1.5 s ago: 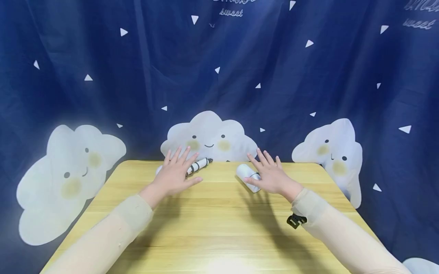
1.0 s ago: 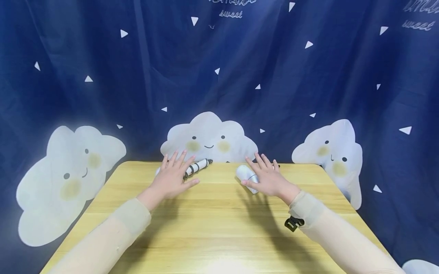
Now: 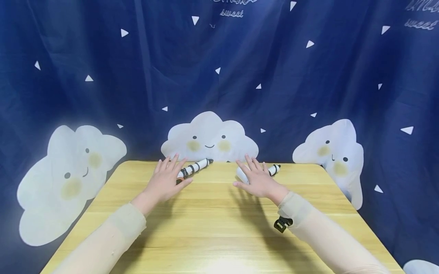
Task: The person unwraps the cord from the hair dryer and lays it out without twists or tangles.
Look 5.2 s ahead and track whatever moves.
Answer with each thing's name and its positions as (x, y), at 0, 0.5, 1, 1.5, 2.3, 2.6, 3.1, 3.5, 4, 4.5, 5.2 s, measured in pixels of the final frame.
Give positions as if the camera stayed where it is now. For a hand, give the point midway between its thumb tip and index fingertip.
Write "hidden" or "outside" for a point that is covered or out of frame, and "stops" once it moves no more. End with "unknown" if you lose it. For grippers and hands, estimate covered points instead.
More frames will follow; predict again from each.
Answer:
left hand: (187, 169) (183, 169) (178, 166) (173, 165) (167, 167) (165, 166) (161, 166) (160, 169) (159, 172) (160, 174) (163, 175)

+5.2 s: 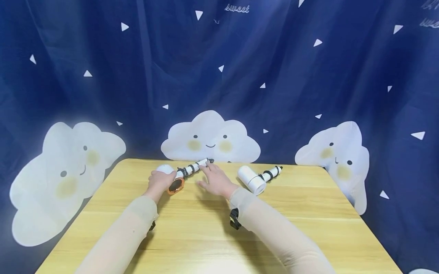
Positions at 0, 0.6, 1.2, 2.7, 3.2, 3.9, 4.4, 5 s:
white hair dryer with copper ring and black cord: (181, 174) (181, 174) (181, 175) (185, 181) (185, 182) (186, 184) stops
left hand: (162, 175) (163, 175) (162, 176) (165, 181) (165, 181) stops

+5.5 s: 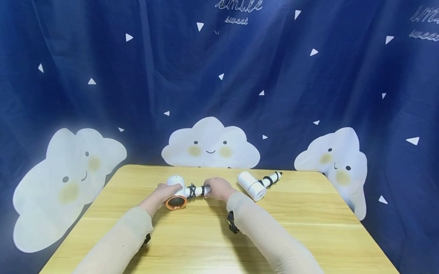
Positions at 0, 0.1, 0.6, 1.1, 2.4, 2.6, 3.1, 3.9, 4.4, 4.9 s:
white hair dryer with copper ring and black cord: (189, 192) (190, 192) (191, 193) (195, 196) (200, 192) (200, 191) (202, 192) (208, 193) (211, 194) (213, 195)
left hand: (169, 189) (170, 189) (177, 192) (181, 193) (187, 191) (188, 190) (190, 191) (195, 192) (197, 192) (199, 194)
right hand: (203, 195) (204, 195) (206, 198) (210, 200) (216, 197) (217, 197) (220, 196) (227, 200) (229, 200) (232, 201)

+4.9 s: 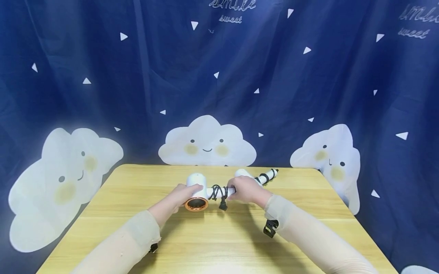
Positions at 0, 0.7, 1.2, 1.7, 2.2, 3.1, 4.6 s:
right hand: (228, 198) (231, 199) (231, 199) (231, 198) (231, 197) (225, 191) (218, 190)

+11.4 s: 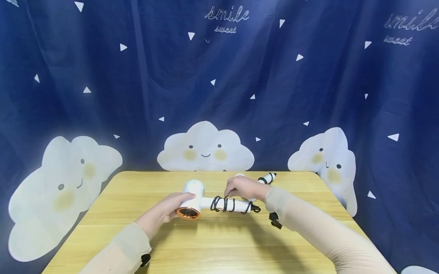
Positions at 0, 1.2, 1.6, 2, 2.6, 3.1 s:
white hair dryer with copper ring and black cord: (209, 203) (206, 198) (205, 197) stops
left hand: (192, 198) (188, 196) (187, 195) stops

